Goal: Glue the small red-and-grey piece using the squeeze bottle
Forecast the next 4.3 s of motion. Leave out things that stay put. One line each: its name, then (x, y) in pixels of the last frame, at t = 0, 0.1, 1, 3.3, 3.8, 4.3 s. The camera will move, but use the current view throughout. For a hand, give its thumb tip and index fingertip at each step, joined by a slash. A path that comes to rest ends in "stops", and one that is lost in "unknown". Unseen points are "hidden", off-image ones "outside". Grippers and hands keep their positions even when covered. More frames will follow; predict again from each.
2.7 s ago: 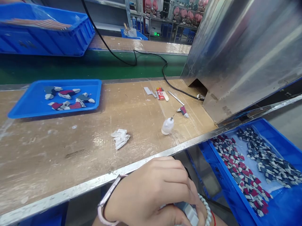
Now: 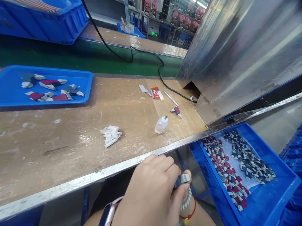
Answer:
small red-and-grey piece: (177, 111) (177, 111) (177, 111) (156, 164) (129, 149) (127, 147)
small grey-and-white piece: (183, 180) (182, 180) (154, 209) hidden hidden hidden
left hand: (181, 182)/(180, 187) (181, 183)/(180, 187) (135, 173)/(129, 173) unknown

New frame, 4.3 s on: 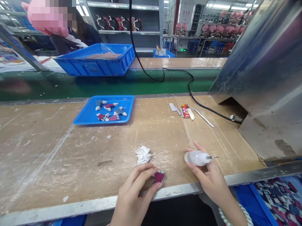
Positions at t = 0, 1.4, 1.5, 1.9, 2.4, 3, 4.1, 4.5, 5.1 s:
translucent squeeze bottle: (197, 158) (232, 169) (236, 176) (217, 186) (213, 183) (227, 180) (219, 183) (225, 181) (221, 184)
small red-and-grey piece: (159, 177) (177, 177) (178, 177) (177, 179) (177, 179) (170, 174) (180, 172) stops
left hand: (157, 181)/(159, 174) (169, 188)/(178, 187) (168, 189)/(178, 188) (169, 191)/(178, 189) (170, 191)/(178, 190) (161, 191)/(172, 192) (175, 178)/(174, 179) (176, 177)/(175, 176) (173, 177)/(173, 176)
right hand: (189, 163)/(193, 145) (221, 173)/(228, 161) (230, 178)/(230, 168) (211, 194)/(211, 177) (208, 189)/(206, 175) (227, 177)/(220, 170) (200, 188)/(204, 173) (205, 187)/(206, 173) (201, 185)/(204, 173)

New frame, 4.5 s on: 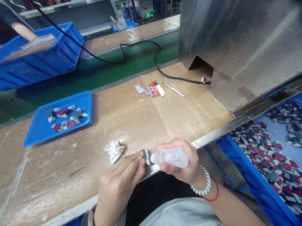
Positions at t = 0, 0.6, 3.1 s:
translucent squeeze bottle: (171, 158) (172, 160) (155, 145)
small red-and-grey piece: (146, 157) (146, 158) outside
left hand: (143, 163)/(145, 162) (142, 164)/(144, 162) outside
right hand: (157, 168)/(164, 151) (158, 166)/(166, 151) outside/(145, 225)

